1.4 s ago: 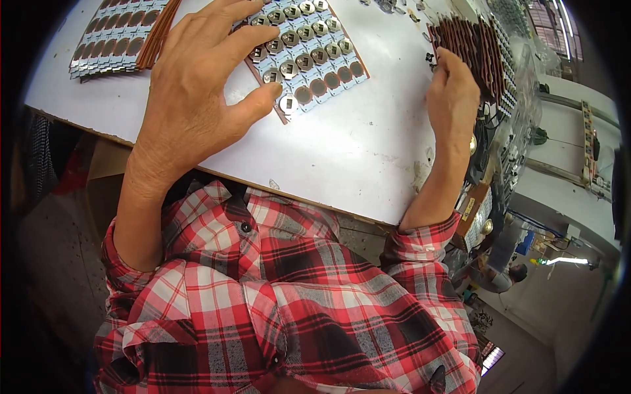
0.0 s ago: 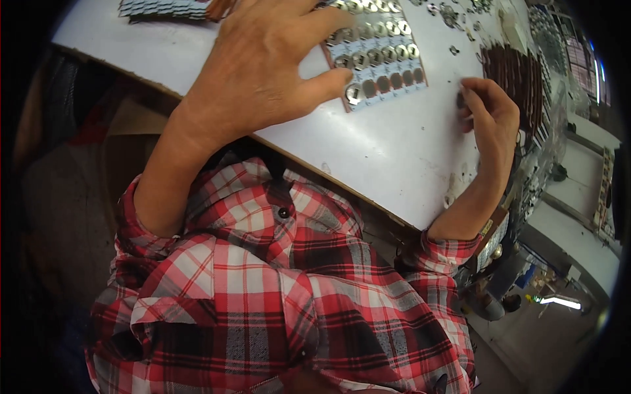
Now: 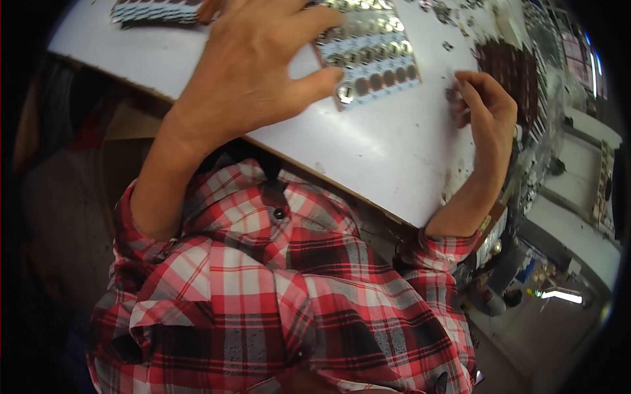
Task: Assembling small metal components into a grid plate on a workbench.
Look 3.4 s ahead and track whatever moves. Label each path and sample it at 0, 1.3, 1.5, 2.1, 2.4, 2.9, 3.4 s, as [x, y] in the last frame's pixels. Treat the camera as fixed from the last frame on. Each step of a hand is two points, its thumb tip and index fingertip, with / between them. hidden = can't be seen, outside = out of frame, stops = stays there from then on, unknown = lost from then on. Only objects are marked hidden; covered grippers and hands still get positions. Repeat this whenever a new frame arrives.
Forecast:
small round metal clip: [452, 95] [361, 87] stops
small round metal clip: [448, 46] [448, 46] [448, 46] [448, 46] [438, 45] [438, 44] [446, 67]
left hand: [343, 65]/[357, 11] [338, 66]/[339, 11] [337, 64]/[338, 9] [348, 76]/[357, 23] [346, 72]/[355, 21] [335, 66]/[336, 14] [336, 65]/[335, 14]
right hand: [467, 86]/[462, 79] [376, 89]/[375, 78] [376, 88]/[377, 77] [450, 54]/[451, 39] [445, 51]/[443, 42] [438, 39]/[444, 43] [447, 50]/[447, 59]

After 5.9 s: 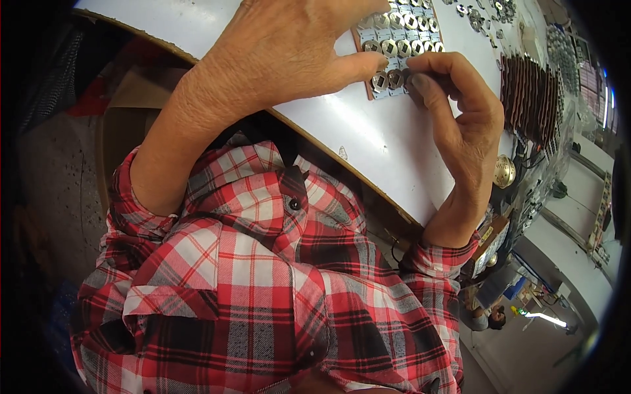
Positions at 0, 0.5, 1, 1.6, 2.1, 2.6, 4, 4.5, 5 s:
blue grid plate filled with metal clips: [399, 32] [399, 32] [388, 25] [380, 24] [378, 27] [382, 24] [416, 27] [397, 27] [397, 27]
small round metal clip: [409, 79] [411, 78] [399, 70] stops
small round metal clip: hidden hidden hidden [420, 59] [421, 57] [430, 85] [421, 96] [427, 82] [408, 79]
left hand: [384, 57]/[396, 2] [374, 51]/[384, 1] [335, 55]/[366, 5] [324, 56]/[359, 9] [329, 51]/[359, 7] [339, 52]/[364, 8] [373, 63]/[394, 8] [397, 50]/outside [389, 80]/[396, 1]
right hand: [422, 79]/[418, 59] [413, 86]/[419, 59] [469, 61]/[475, 50] [474, 79]/[473, 81] [442, 66]/[445, 53] [441, 85]/[440, 69] [427, 96]/[423, 86] [435, 83]/[427, 71] [421, 85]/[413, 73]

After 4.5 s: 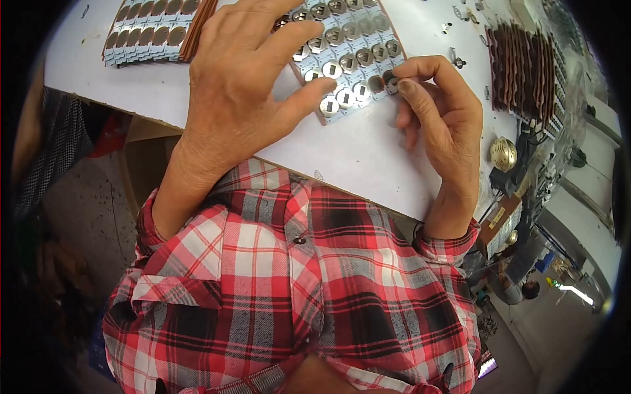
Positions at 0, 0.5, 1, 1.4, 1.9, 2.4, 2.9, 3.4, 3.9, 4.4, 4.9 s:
small round metal clip: [394, 85] [373, 86] [365, 86] [398, 77] stops
small round metal clip: hidden hidden hidden hidden [487, 87] [484, 85] [449, 78] [422, 82] [392, 104] [430, 65] [413, 62]
left hand: [351, 65]/[341, 14] [351, 96]/[326, 24] [310, 94]/[322, 20] [301, 92]/[313, 21] [303, 94]/[314, 22] unknown
right hand: [403, 83]/[393, 72] [391, 86]/[379, 78] [380, 90]/[374, 76] [480, 94]/[487, 79] [496, 92]/[495, 80] [483, 98]/[485, 93] [460, 82]/[462, 71] [429, 87]/[429, 71] [415, 107]/[418, 87] [438, 66]/[435, 52] [415, 60]/[410, 50]

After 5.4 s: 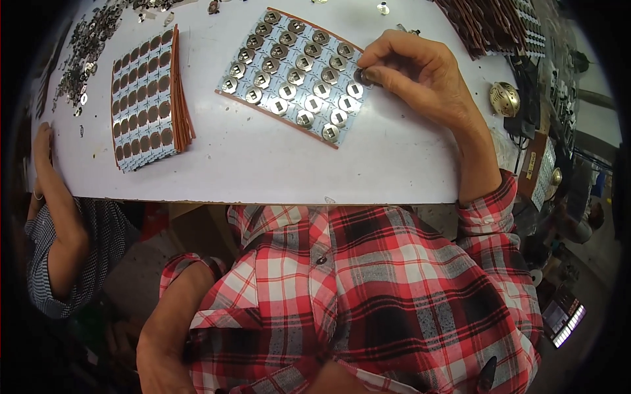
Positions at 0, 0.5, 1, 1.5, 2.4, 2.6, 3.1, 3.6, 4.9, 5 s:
blue grid plate filled with metal clips: [294, 76] [294, 76] [287, 80] [291, 82] [293, 82] [293, 82] [293, 82] [294, 81] outside [505, 2]
small round metal clip: [363, 76] [360, 79] [355, 81] [354, 88] [354, 88] [354, 88] [354, 88] [354, 88] hidden hidden
small round metal clip: hidden hidden hidden [424, 61] [395, 37] [385, 54] [367, 74] [367, 75] hidden hidden
left hand: outside [321, 215]/[307, 147] [353, 125]/[338, 64] [333, 132]/[334, 70] [337, 135]/[336, 71] [335, 132]/[336, 69] [338, 132]/[340, 68] [340, 130]/[339, 65] [524, 37]/outside [519, 31]/outside
right hand: [366, 74]/[355, 70] [367, 77]/[358, 69] [371, 81]/[360, 71] [424, 27]/[417, 16] [397, 40]/[388, 14] [385, 55]/[376, 36] [371, 75]/[363, 62] [374, 74]/[365, 67] [349, 66]/[349, 60] [351, 66]/[351, 60]

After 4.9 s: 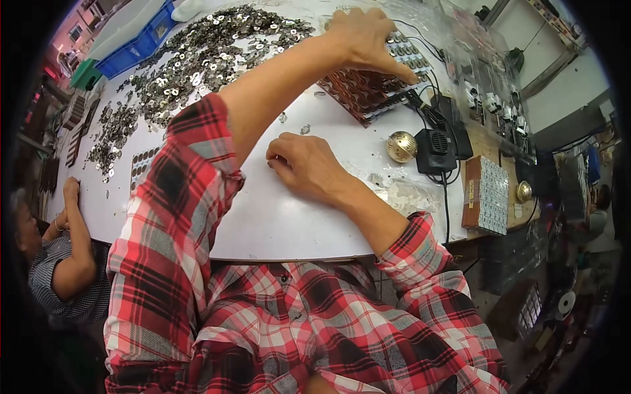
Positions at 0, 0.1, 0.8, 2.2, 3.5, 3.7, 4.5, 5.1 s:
blue grid plate filled with metal clips: [389, 57] [391, 61] [380, 45] stops
blue grid plate with bare brown pads: [144, 167] [144, 167] [152, 181] [254, 208] [281, 204] [276, 203] [278, 198] [279, 197]
small round metal clip: hidden hidden hidden hidden hidden hidden [323, 141] [303, 131]
left hand: [408, 82]/[386, 32] [408, 80]/[386, 31] [170, 177]/[128, 167] [235, 216]/[220, 210] [300, 258]/[283, 218] [295, 245]/[281, 224] [297, 255]/[276, 214] [297, 255]/[278, 213]
right hand: [275, 162]/[276, 158] [277, 162]/[278, 157] [294, 155]/[291, 153] [305, 122]/[295, 112] [265, 176]/[259, 170] [266, 176]/[261, 170] [329, 134]/[328, 124] [306, 132]/[308, 125]

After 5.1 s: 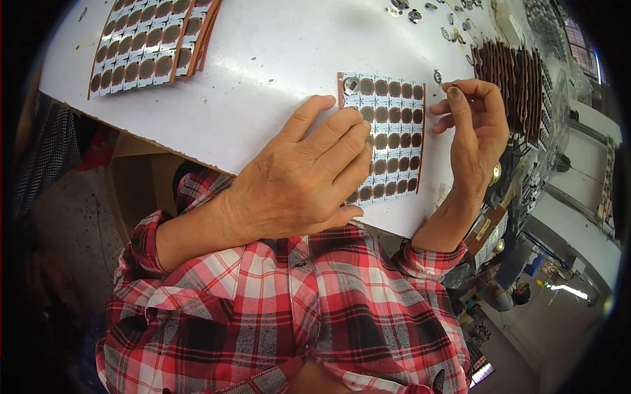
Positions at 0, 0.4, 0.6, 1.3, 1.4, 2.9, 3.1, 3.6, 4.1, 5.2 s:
small round metal clip: [447, 87] [380, 93] [371, 88] [372, 87] [370, 87] [367, 86] [368, 85] [372, 88] [369, 86] [361, 82]
right hand: [448, 89]/[450, 83] [389, 92]/[381, 83] [385, 90]/[377, 85] [375, 90]/[385, 70] [376, 90]/[384, 71] [376, 90]/[379, 69] [375, 88]/[379, 73] [383, 92]/[382, 82] [377, 90]/[376, 81] [440, 72]/[431, 63]

